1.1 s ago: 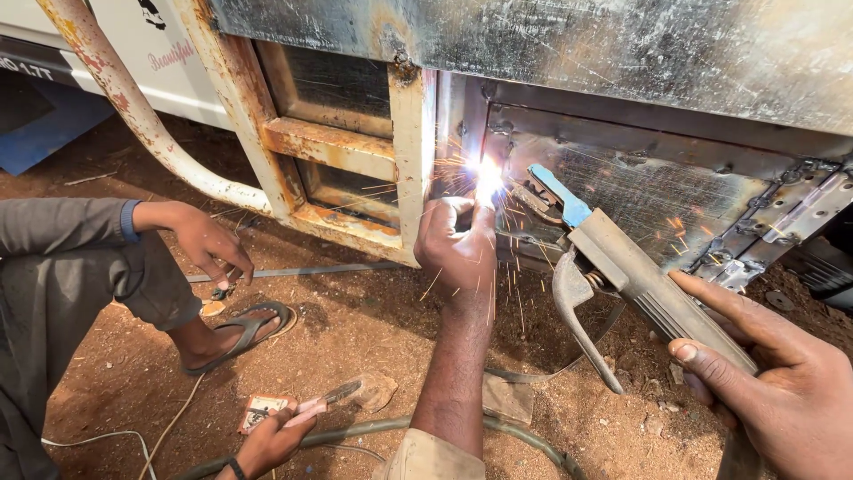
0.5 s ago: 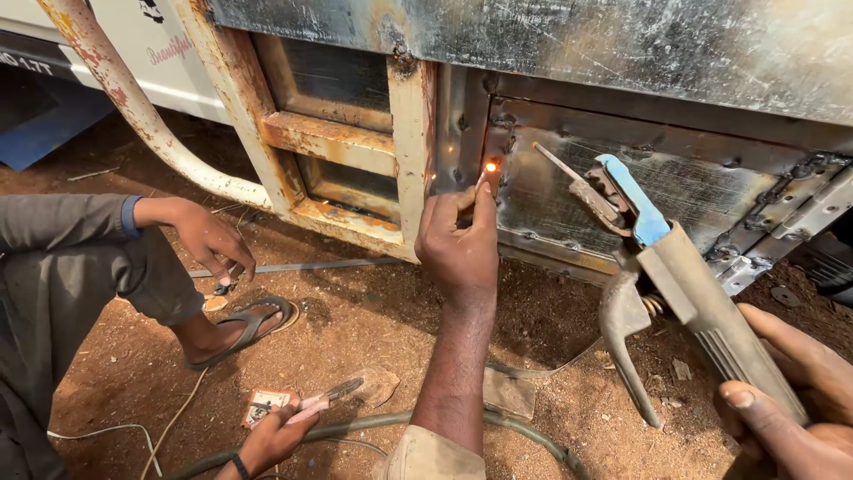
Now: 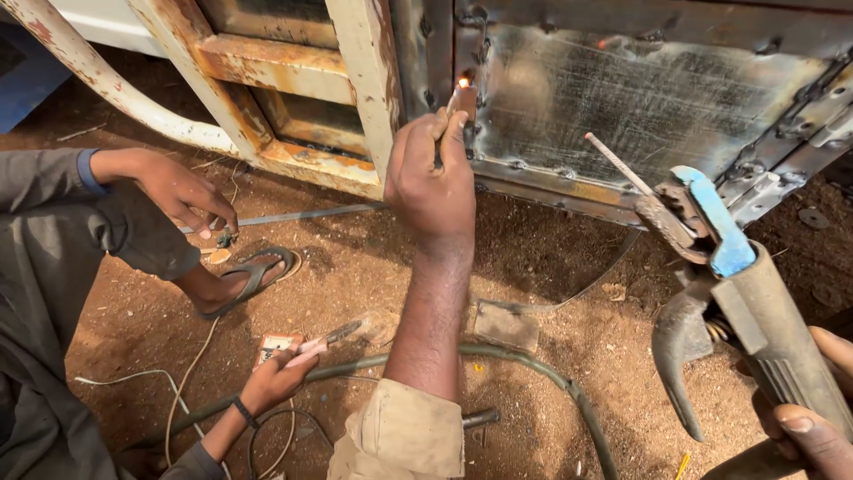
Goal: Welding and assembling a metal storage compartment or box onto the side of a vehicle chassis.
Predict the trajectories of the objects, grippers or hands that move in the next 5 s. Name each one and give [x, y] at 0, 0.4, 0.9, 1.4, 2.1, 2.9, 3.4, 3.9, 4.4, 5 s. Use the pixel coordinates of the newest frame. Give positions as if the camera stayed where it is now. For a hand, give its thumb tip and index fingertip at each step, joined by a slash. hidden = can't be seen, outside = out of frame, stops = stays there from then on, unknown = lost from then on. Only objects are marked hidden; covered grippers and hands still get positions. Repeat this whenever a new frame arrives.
welding electrode holder with blue tip and rod: [753, 307] [706, 361] [679, 392] [687, 408] [549, 275] [699, 313] [791, 344] [585, 248] [504, 220] [476, 218]
small rusty metal latch tab: [462, 103] [445, 93] [430, 98] [461, 85] stops
left hand: [309, 362]/[318, 356] [279, 341]/[294, 331] [280, 340]/[305, 336] [299, 332]/[324, 328] [334, 321]/[360, 313] [321, 320]/[334, 310] [303, 317]/[316, 315] [309, 326]/[319, 319] [316, 323]/[326, 315] [314, 316]/[324, 306]

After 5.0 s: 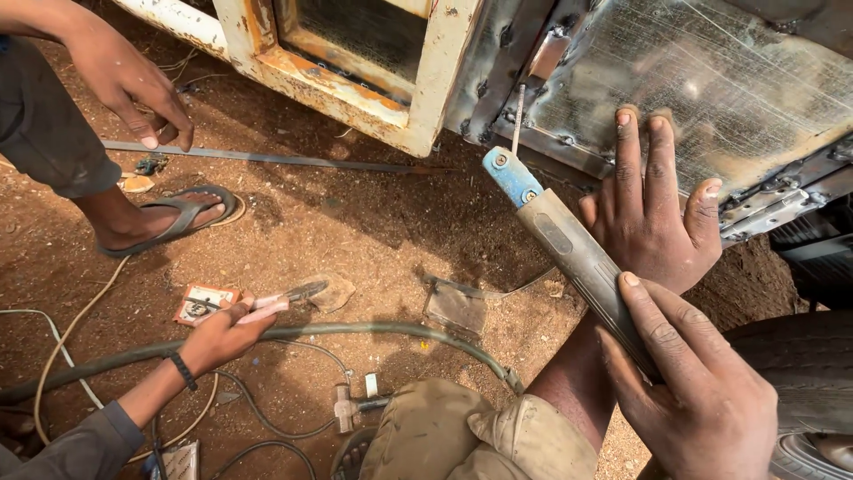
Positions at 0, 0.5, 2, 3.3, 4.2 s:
welding electrode holder with blue tip and rod: [570, 249] [561, 249] [553, 274] [546, 276] [555, 245]
left hand: [244, 297]/[259, 286] [231, 306]/[263, 297] [494, 270]/[486, 261] [411, 282]/[406, 253] [111, 292]/[160, 272]
right hand: [603, 336]/[628, 278] [595, 337]/[623, 283] [578, 344]/[601, 295] [728, 205]/[632, 159] [713, 205]/[675, 133]

